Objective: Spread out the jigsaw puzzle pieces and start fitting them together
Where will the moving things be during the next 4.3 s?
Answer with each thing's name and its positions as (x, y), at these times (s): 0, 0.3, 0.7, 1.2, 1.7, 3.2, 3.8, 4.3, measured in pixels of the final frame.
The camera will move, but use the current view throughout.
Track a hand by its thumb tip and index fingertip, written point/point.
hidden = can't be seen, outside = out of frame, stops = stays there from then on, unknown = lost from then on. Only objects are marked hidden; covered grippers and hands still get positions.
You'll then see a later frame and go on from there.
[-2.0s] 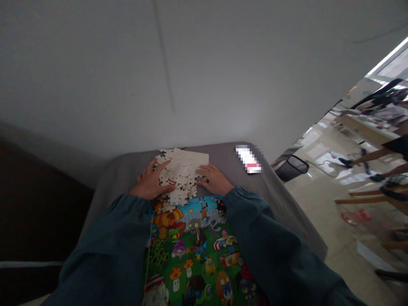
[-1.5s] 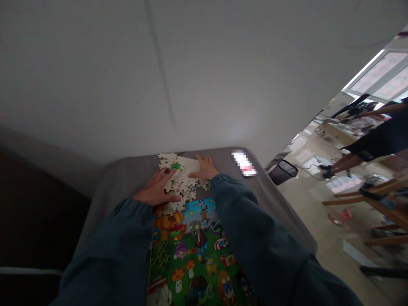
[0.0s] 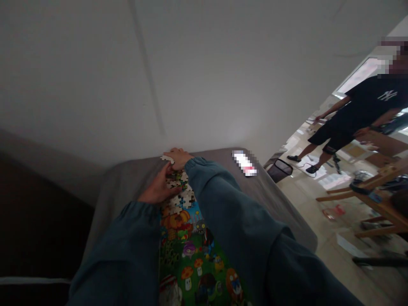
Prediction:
pile of jigsaw puzzle pieces: (179, 185) (181, 189) (185, 185) (188, 181) (179, 187) (183, 186) (172, 191) (185, 188)
left hand: (182, 188)/(174, 162) (181, 185)/(179, 170) (177, 204)/(173, 175) (183, 192)/(184, 179) unknown
right hand: (171, 170)/(165, 154) (178, 172)/(172, 171) (199, 194)/(199, 169) (200, 185)/(194, 179) (185, 198)/(190, 169) (189, 173)/(184, 165) (176, 192)/(170, 176) (196, 183)/(191, 169)

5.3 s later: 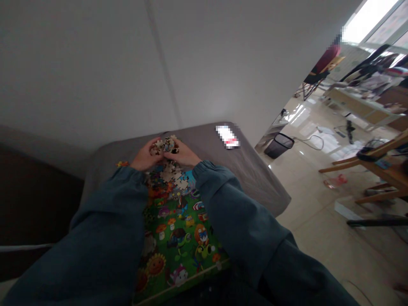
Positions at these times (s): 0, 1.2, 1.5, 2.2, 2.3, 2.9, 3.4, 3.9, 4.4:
pile of jigsaw puzzle pieces: (166, 156) (165, 162) (165, 161) (167, 154) (168, 153) (165, 158) (171, 156) (179, 152) (173, 150)
left hand: (168, 154)/(161, 138) (141, 187)/(142, 173) (146, 183)/(146, 175) (177, 174)/(180, 163) (175, 167)/(178, 157) (133, 165)/(129, 164) (160, 155)/(159, 150) (175, 146)/(175, 140) (183, 178)/(184, 165)
right hand: (163, 154)/(163, 142) (184, 179)/(182, 170) (179, 192)/(180, 171) (186, 165)/(187, 166) (184, 169)/(186, 169) (189, 153)/(189, 147) (189, 149)/(182, 151) (190, 147)/(183, 147) (191, 161)/(186, 156)

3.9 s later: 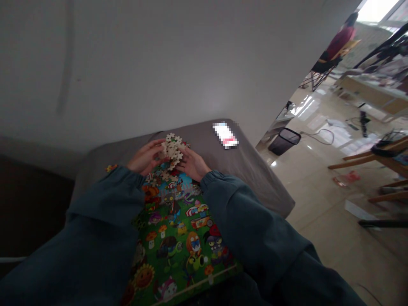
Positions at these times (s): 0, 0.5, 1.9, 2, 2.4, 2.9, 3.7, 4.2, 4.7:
pile of jigsaw puzzle pieces: (171, 155) (165, 153) (163, 155) (164, 154) (169, 151) (175, 153) (177, 154) (175, 154) (183, 153)
left hand: (166, 148)/(167, 142) (176, 182)/(179, 167) (141, 176)/(133, 159) (148, 178)/(142, 160) (167, 168)/(165, 154) (172, 150)/(172, 144) (172, 158)/(175, 147) (176, 146)/(174, 139) (189, 153)/(183, 139)
right hand: (183, 149)/(175, 149) (185, 163)/(180, 158) (184, 170)/(181, 172) stops

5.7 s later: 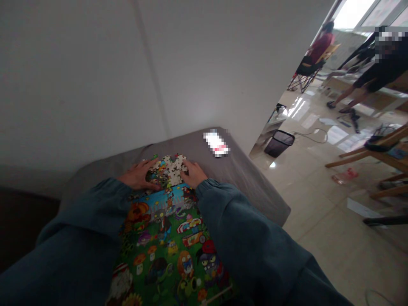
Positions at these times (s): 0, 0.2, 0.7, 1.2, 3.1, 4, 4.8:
left hand: (159, 188)/(158, 159) (163, 181)/(163, 160) (158, 172)/(157, 161) (180, 185)/(179, 168) (164, 175)/(165, 159) (168, 178)/(161, 161) (160, 165)/(158, 148)
right hand: (181, 172)/(181, 161) (177, 176)/(174, 164) (176, 177)/(168, 167) (184, 172)/(180, 172) (168, 179)/(159, 168) (177, 178)/(171, 167) (177, 176)/(170, 163)

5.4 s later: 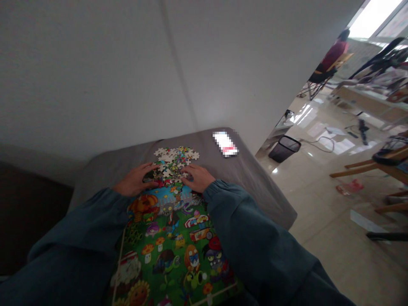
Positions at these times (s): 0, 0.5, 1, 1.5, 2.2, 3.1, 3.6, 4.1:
left hand: (161, 183)/(160, 167) (152, 176)/(152, 167) (162, 184)/(163, 170) (159, 191)/(156, 178) (164, 178)/(164, 178) (162, 175)/(164, 175) (156, 172)/(159, 168) (159, 175)/(164, 168)
right hand: (181, 180)/(179, 174) (180, 190)/(172, 185) (176, 195)/(164, 187) (182, 182)/(177, 179) (181, 181)/(178, 180) (187, 174)/(182, 173) (190, 172)/(185, 164) (190, 171)/(189, 164)

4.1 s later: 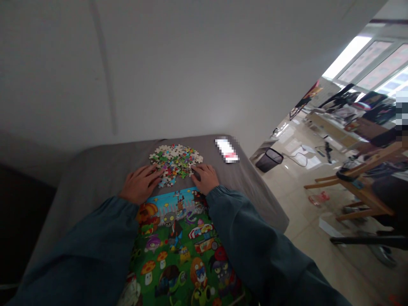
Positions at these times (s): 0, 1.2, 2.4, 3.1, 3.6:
left hand: (160, 177)/(164, 169) (164, 188)/(164, 175) (167, 192)/(172, 186) (161, 186)/(166, 178) (161, 177)/(163, 171)
right hand: (192, 175)/(192, 168) (189, 177)/(188, 172) (203, 174)/(199, 170) (188, 187)/(186, 185) (186, 187)/(186, 185)

